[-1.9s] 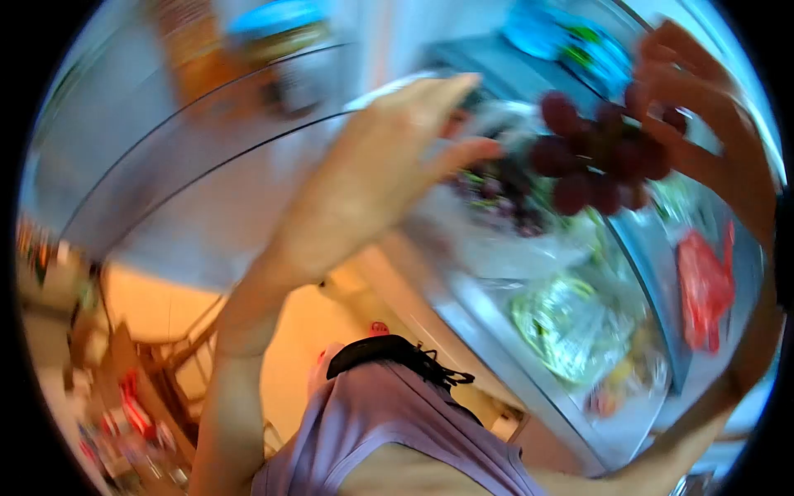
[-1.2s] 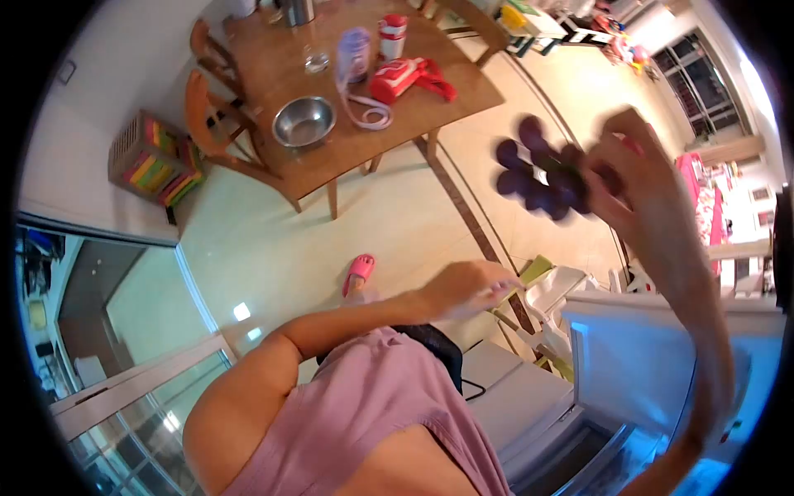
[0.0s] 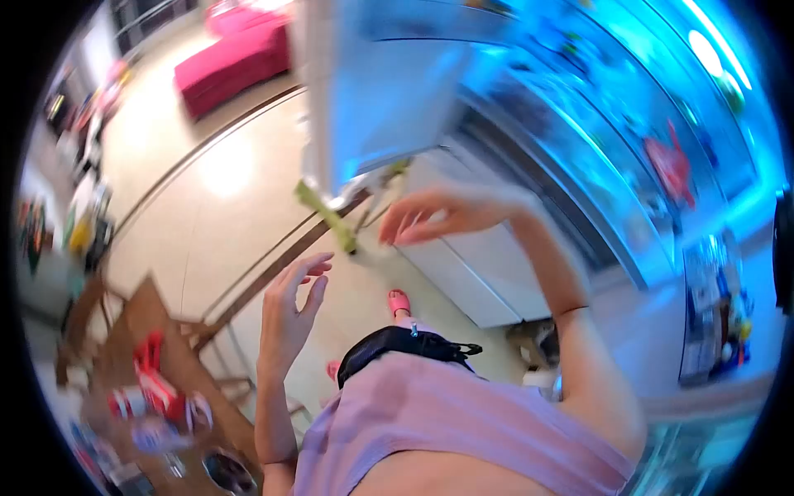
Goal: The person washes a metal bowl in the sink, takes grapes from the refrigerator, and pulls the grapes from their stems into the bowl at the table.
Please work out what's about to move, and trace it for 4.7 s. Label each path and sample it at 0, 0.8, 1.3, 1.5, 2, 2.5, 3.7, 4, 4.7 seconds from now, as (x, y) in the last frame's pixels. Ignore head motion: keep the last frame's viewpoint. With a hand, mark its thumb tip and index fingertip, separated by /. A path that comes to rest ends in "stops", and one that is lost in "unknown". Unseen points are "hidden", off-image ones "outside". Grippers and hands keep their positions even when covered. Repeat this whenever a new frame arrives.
large bunch of purple grapes: hidden (558, 95) (558, 95) (558, 95) (558, 95) (558, 95) (550, 85) (530, 84) (549, 88)
clear plastic bag of grapes: (521, 105) (577, 84) (570, 75) (558, 80) (555, 87) (556, 99) (555, 89) (555, 62) (576, 60)
left hand: (321, 279)/(326, 255) (546, 97)/(553, 77) (547, 103)/(556, 69) (542, 94)/(554, 63) (533, 108)/(536, 73) (536, 110)/(536, 74) (543, 97)/(532, 56) (538, 82)/(539, 48) (558, 91)/(548, 52)
right hand: (403, 241)/(386, 237) (581, 130)/(575, 128) (571, 122)/(567, 119) (569, 140)/(568, 137) (571, 138)/(567, 132) (578, 146)/(572, 145) (551, 100)/(546, 95) (540, 99)/(536, 97) (549, 97)/(548, 95)

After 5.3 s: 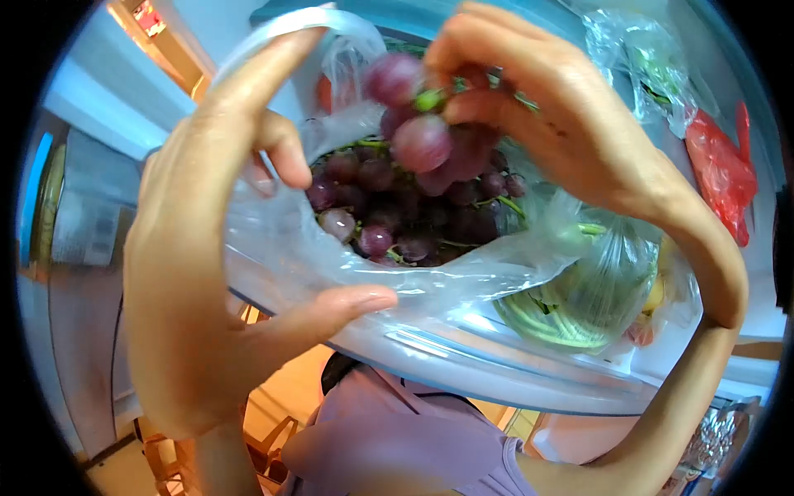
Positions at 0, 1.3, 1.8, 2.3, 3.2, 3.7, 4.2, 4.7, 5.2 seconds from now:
large bunch of purple grapes: (434, 124) (457, 171) (438, 182) (438, 182) (612, 122) outside outside outside outside
clear plastic bag of grapes: (403, 211) (431, 209) (429, 211) (434, 209) (412, 195) hidden hidden hidden hidden
left hand: (397, 303)/(304, 47) (437, 231)/(424, 59) (365, 236)/(368, 57) (372, 237)/(381, 58) (324, 241)/(307, 101) outside outside outside outside
right hand: (457, 106)/(444, 88) (548, 190)/(541, 174) (554, 226)/(556, 219) (538, 199)/(546, 195) (721, 70)/(703, 60) unknown

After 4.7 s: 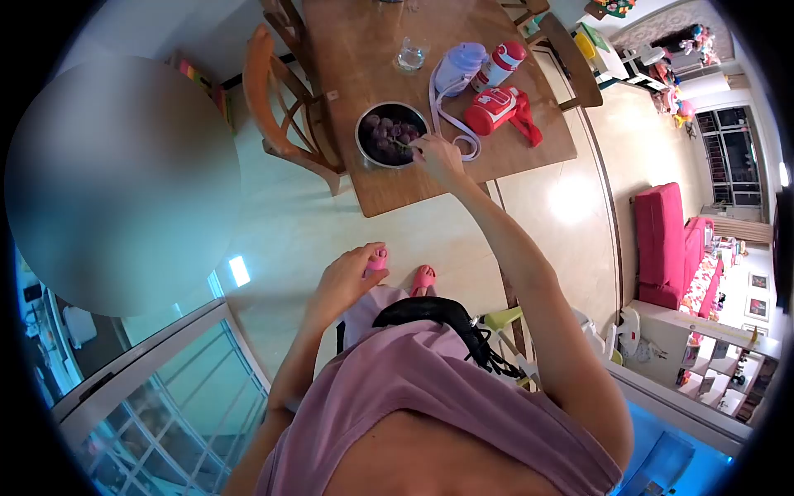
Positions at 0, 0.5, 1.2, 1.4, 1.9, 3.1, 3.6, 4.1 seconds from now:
large bunch of purple grapes: (392, 136) (502, 192) hidden hidden hidden hidden hidden hidden
left hand: (386, 273)/(381, 247) (520, 341)/(537, 326) outside outside outside outside outside outside
right hand: (417, 150)/(415, 142) (525, 346)/(525, 344) outside outside outside outside outside outside

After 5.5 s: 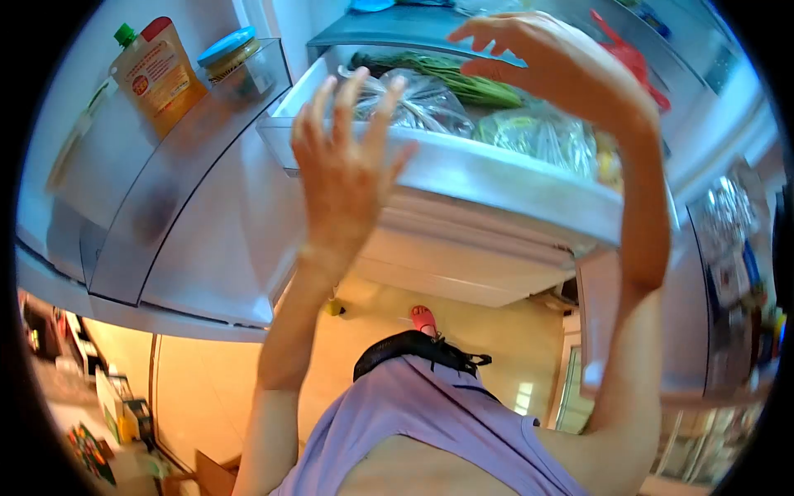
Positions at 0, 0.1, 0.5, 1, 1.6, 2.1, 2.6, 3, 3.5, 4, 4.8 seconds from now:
wide translucent refrigerator drawer: (465, 174) (464, 179) (487, 176) (510, 138) (510, 108) (510, 111) (510, 111) (510, 111) (510, 111) (527, 113) (624, 171)
white refrigerator door with magnets and a juice pouch: (161, 167) (161, 167) (161, 167) (161, 167) (161, 167) (161, 167) (165, 149) (155, 150) (192, 172) (208, 104) outside
white refrigerator door with cartons and bottles: (713, 298) (713, 298) (713, 298) (713, 298) (729, 285) (723, 275) (720, 275) (728, 302) (727, 335) (744, 333) (744, 333)
left hand: (411, 153)/(412, 92) (436, 202)/(471, 158) (444, 200)/(492, 175) (461, 162)/(506, 132) (460, 107)/(493, 85) (442, 163)/(476, 142) (136, 305)/(134, 287) (167, 375)/(152, 344) (316, 458)/(269, 448) (356, 406)/(331, 402) (483, 285)/(497, 277)
right hand: (478, 71)/(466, 42) (519, 136)/(509, 101) (598, 416)/(608, 405) (654, 451)/(662, 442) (687, 439)/(695, 423) (693, 428)/(701, 410) (694, 413)/(701, 405) (684, 428)/(694, 420) (665, 465)/(675, 460) (606, 145)/(653, 147) (667, 491)/(687, 479)

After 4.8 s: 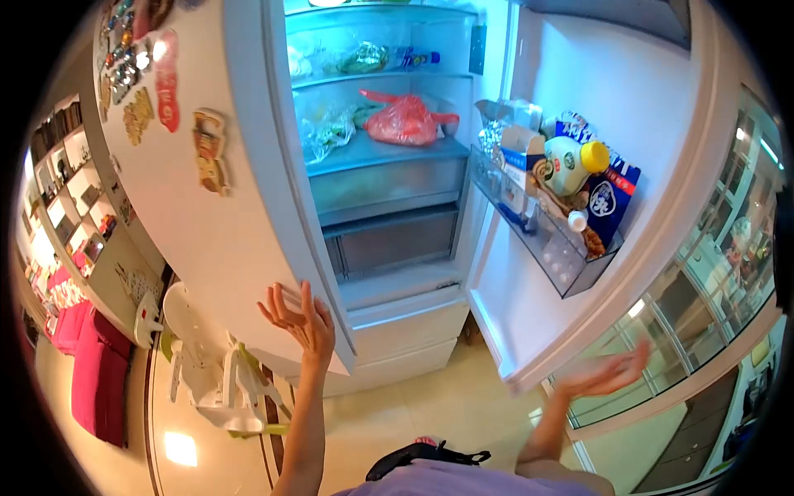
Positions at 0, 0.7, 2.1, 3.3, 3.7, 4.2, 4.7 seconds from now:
white refrigerator door with magnets and a juice pouch: (211, 161) (204, 143) (232, 193) hidden hidden hidden hidden
white refrigerator door with cartons and bottles: (589, 192) (589, 185) (422, 103) hidden hidden hidden hidden
left hand: (311, 298)/(300, 282) (331, 251)/(314, 234) (331, 269)/(310, 237) (249, 489)/(246, 483) outside unknown
right hand: (602, 349)/(621, 323) (584, 339)/(595, 320) (329, 240)/(344, 208) (211, 308)/(211, 289) outside unknown

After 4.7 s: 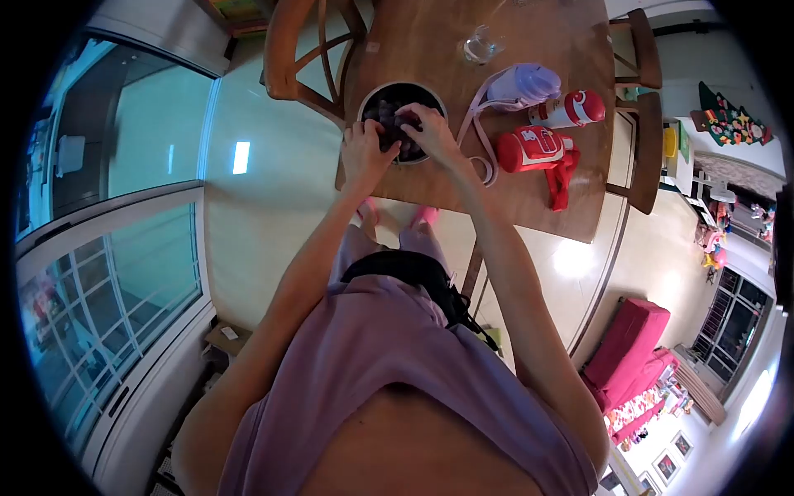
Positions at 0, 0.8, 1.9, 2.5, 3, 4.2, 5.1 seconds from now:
left hand: (395, 146)/(380, 130) (393, 142)/(380, 126) (403, 128)/(394, 126) (396, 139)/(379, 122) (390, 144)/(381, 141) (380, 121)/(374, 114) (386, 124)/(387, 111)
right hand: (404, 127)/(402, 111) (414, 99)/(410, 116) (395, 111)/(415, 121) (400, 115)/(399, 100) (400, 142)/(396, 127) (395, 110)/(368, 100) (405, 120)/(388, 107)

